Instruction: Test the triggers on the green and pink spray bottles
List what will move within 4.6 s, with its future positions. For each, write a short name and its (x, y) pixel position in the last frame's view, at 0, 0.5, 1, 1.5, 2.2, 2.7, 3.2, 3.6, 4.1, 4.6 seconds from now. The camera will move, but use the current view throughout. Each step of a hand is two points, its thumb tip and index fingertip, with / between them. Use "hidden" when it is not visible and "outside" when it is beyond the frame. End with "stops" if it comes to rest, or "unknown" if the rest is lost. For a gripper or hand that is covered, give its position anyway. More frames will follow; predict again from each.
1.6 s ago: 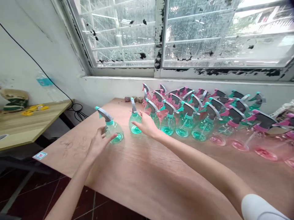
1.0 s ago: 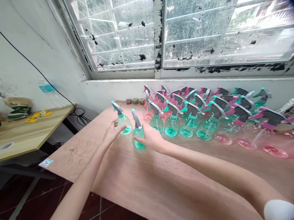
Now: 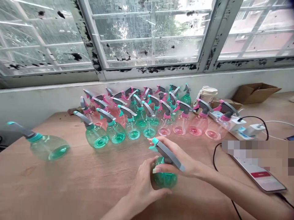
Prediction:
green spray bottle: (165, 170) (170, 148) (169, 144) (168, 146) stops
left hand: (169, 194)/(159, 158) (152, 164)/(150, 143) (149, 158)/(148, 143) (149, 158)/(148, 144) (149, 158)/(148, 146) stops
right hand: (154, 171)/(151, 146) (160, 143)/(158, 136) (162, 143)/(162, 141) (162, 144)/(161, 141) (162, 146)/(160, 140) (161, 146)/(160, 139) (162, 145)/(162, 143) (161, 147)/(160, 139) (160, 146)/(161, 142) (161, 146)/(160, 139)

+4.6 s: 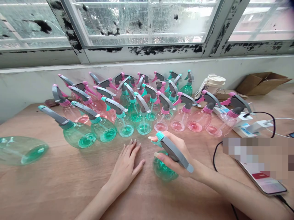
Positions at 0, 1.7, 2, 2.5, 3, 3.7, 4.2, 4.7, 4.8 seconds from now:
green spray bottle: (166, 163) hidden (47, 150) (48, 144) (46, 142) stops
green spray bottle: (77, 133) (77, 133) (77, 133) (77, 133) (78, 140) (130, 188) (158, 173) (156, 170) (156, 170)
right hand: (157, 155)/(155, 146) (59, 200)/(59, 181) (96, 182)/(94, 181) (76, 148)/(79, 134) (65, 146)/(76, 131) (105, 209)/(109, 169) (149, 159)/(146, 150) (149, 158)/(148, 156) (148, 159)/(145, 153)

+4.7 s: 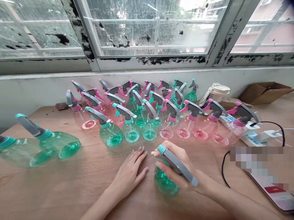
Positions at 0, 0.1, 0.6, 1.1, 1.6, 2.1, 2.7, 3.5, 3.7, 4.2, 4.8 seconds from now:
green spray bottle: (167, 177) (167, 177) (169, 179) (168, 178) (169, 180) (169, 180) (169, 180) (170, 182) (165, 186) (98, 186) (83, 144)
left hand: (147, 168)/(148, 154) (147, 168)/(148, 154) (147, 168)/(148, 154) (147, 168)/(148, 155) (147, 168)/(148, 155) (147, 168)/(148, 155) (147, 168)/(148, 155) (150, 175)/(151, 158) (163, 207)/(159, 166) (101, 188)/(97, 166) (87, 144)/(77, 136)
right hand: (160, 164)/(160, 162) (159, 165)/(157, 159) (163, 165)/(163, 166) (163, 170)/(159, 159) (164, 169)/(161, 163) (163, 169)/(158, 158) (163, 169)/(159, 159) (163, 171)/(160, 162) (158, 174)/(155, 160) (56, 192)/(75, 157) (98, 140)/(111, 130)

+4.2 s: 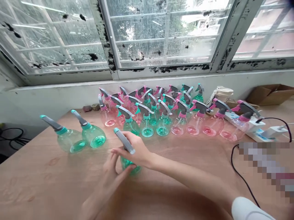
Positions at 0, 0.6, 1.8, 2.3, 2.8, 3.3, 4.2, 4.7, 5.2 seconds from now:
green spray bottle: (130, 159) (113, 133) (112, 129) stops
green spray bottle: (130, 124) (130, 124) (173, 158) (188, 151) (187, 150) (190, 148) stops
left hand: (131, 162)/(126, 148) (116, 133)/(107, 127) (178, 174)/(171, 148) (180, 167)/(176, 141) (159, 148)/(160, 142) stops
right hand: (109, 154)/(115, 136) (127, 127)/(133, 122) (163, 155)/(165, 142) (181, 139)/(175, 132) (183, 138)/(176, 132) (183, 134)/(184, 136) (183, 135)/(179, 130) (185, 135)/(183, 137) (185, 136)/(182, 136)

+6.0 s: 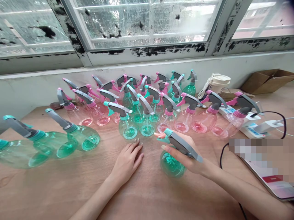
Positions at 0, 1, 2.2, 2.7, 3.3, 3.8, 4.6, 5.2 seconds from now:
green spray bottle: (173, 160) (174, 163) (105, 146) (105, 132) stops
green spray bottle: (128, 126) (128, 126) (128, 126) (127, 127) (129, 137) (151, 167) (168, 161) (169, 160)
left hand: (142, 154)/(143, 146) (142, 154)/(144, 147) (108, 154)/(97, 142) (105, 140)/(94, 129) (104, 155)/(100, 143) (157, 191)/(146, 156) (155, 173)/(153, 150) (154, 166)/(154, 150)
right hand: (165, 149)/(160, 141) (165, 153)/(158, 139) (118, 135)/(125, 130) (121, 127)/(131, 113) (119, 135)/(129, 129) (142, 178)/(150, 161) (160, 147)/(156, 140) (160, 145)/(161, 147)

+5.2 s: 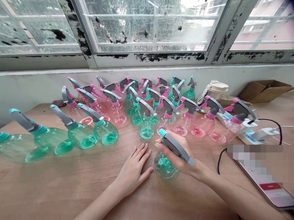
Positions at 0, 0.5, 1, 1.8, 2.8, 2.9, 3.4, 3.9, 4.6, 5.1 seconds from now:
right hand: (159, 145)/(160, 147) (160, 147)/(156, 141) (160, 148)/(158, 145) (160, 148)/(159, 147) (160, 150)/(156, 141) (160, 151)/(155, 141) (161, 147)/(163, 153) (162, 154)/(156, 142) (164, 168)/(166, 160) (168, 170)/(168, 154)

